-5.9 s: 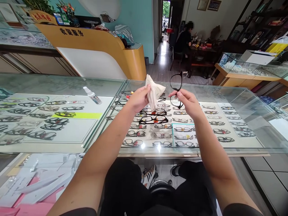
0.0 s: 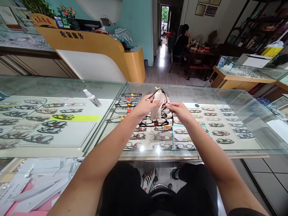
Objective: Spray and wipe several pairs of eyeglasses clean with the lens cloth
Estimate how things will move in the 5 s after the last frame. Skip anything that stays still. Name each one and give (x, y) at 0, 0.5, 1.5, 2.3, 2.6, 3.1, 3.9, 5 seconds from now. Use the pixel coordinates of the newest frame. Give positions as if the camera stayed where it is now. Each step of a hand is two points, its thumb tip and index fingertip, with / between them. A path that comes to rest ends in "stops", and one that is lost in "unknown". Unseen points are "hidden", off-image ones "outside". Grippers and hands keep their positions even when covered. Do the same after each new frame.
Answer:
cream lens cloth: (157, 104) (159, 106) (158, 106) (158, 103) (148, 101) (146, 107) (151, 121) (163, 114)
black round-frame eyeglasses: (164, 104) (164, 106) (164, 106) (166, 103) (173, 98) (176, 102) (166, 112) (172, 100)
left hand: (165, 102)/(165, 98) (166, 97)/(165, 101) (167, 102)/(161, 102) (161, 92)/(158, 99) (152, 91)/(152, 96) (152, 95)/(153, 101) (162, 113)/(159, 116) (170, 104)/(168, 108)
right hand: (164, 104)/(163, 108) (163, 106)/(163, 110) (163, 106)/(162, 110) (167, 100)/(166, 105) (173, 99)/(172, 102) (182, 102)/(177, 101) (176, 111)/(167, 110) (171, 100)/(170, 101)

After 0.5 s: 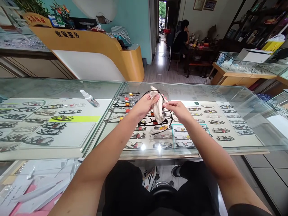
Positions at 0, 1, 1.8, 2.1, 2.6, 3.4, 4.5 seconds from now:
cream lens cloth: (158, 105) (156, 105) (156, 102) (147, 100) (144, 107) (149, 121) (162, 113)
black round-frame eyeglasses: (162, 104) (162, 105) (164, 101) (171, 96) (174, 101) (164, 110) (170, 98)
left hand: (163, 96)/(164, 100) (165, 100)/(159, 101) (159, 90)/(156, 97) (150, 90)/(150, 95) (150, 94)/(151, 100) (159, 113)/(158, 115) (169, 103)/(167, 106)
right hand: (161, 105)/(162, 108) (161, 105)/(161, 109) (166, 99)/(164, 104) (172, 98)/(171, 101) (180, 100)/(175, 99) (175, 109)/(165, 109) (169, 98)/(168, 100)

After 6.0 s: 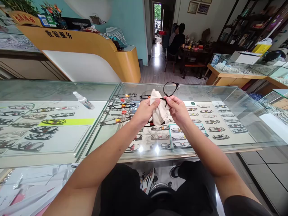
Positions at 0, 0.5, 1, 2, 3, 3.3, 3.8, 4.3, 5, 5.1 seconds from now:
cream lens cloth: (159, 109) (158, 109) (159, 108) (156, 104) (172, 135) stops
black round-frame eyeglasses: (166, 97) (166, 98) (167, 96) (186, 87) (175, 92) (165, 100) (163, 90) outside (167, 25) (167, 28)
left hand: (163, 99)/(162, 103) (162, 99)/(161, 103) (162, 99)/(161, 104) (159, 96)/(158, 103) (164, 104)/(158, 94) (166, 108)/(157, 89) (160, 99)/(146, 83) (163, 30)/outside (162, 41)/(127, 3) (162, 43)/(127, 3)
right hand: (166, 98)/(166, 101) (166, 98)/(167, 100) (167, 98)/(167, 100) (189, 85)/(186, 89) (178, 92)/(175, 96) (169, 100)/(169, 105) (168, 101)/(180, 83) (188, 41)/outside (180, 51)/(199, 20) (180, 52)/(198, 22)

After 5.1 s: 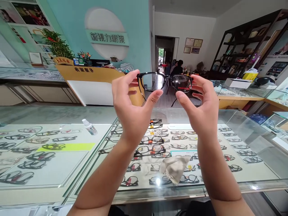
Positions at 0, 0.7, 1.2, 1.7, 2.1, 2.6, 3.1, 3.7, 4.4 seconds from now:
black round-frame eyeglasses: (166, 82) (168, 79) (166, 79) (168, 80) (167, 82) (168, 83) (165, 82) (168, 88) (159, 82)
left hand: (163, 92)/(140, 71) (163, 89)/(143, 74) (160, 89)/(144, 75) (161, 90)/(148, 80) (165, 93)/(140, 76) (163, 99)/(139, 74) (159, 100)/(143, 75) (165, 101)/(143, 82) (157, 94)/(135, 71)
right hand: (177, 95)/(189, 76) (178, 93)/(193, 73) (180, 93)/(189, 70) (182, 92)/(192, 69) (177, 95)/(188, 74) (176, 96)/(190, 77) (175, 96)/(191, 73) (182, 87)/(178, 82) (186, 90)/(183, 74)

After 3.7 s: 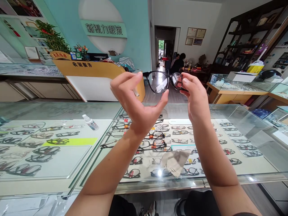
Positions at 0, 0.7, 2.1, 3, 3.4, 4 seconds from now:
black round-frame eyeglasses: (169, 81) (159, 73) (163, 78) (167, 86) (170, 90) (167, 92)
left hand: (165, 95)/(142, 74) (157, 88)/(133, 62) (156, 90)/(134, 67) (165, 95)/(149, 67) (168, 98)/(158, 73) (171, 96)/(156, 72)
right hand: (183, 79)/(180, 74) (188, 83)/(185, 65) (191, 75)/(182, 69) (179, 84)/(174, 83) (171, 91)/(170, 94) (169, 92)/(168, 94)

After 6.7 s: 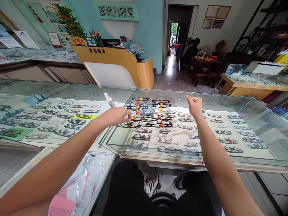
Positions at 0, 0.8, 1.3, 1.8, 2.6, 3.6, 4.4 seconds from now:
thin brown-frame eyeglasses: (131, 118) (148, 103) (177, 98) (178, 100) (176, 100) (173, 98) (173, 100)
left hand: (129, 120)/(128, 121) (150, 105)/(146, 104) (174, 101)/(170, 101) (175, 104)/(172, 105) (175, 103)/(172, 105) (170, 100)/(168, 102) (170, 101)/(168, 104)
right hand: (186, 95)/(195, 105) (197, 92)/(197, 100) (186, 107)/(188, 100) (180, 108)/(183, 102) (176, 107)/(182, 104) (181, 105)/(185, 102) (179, 103)/(176, 101)

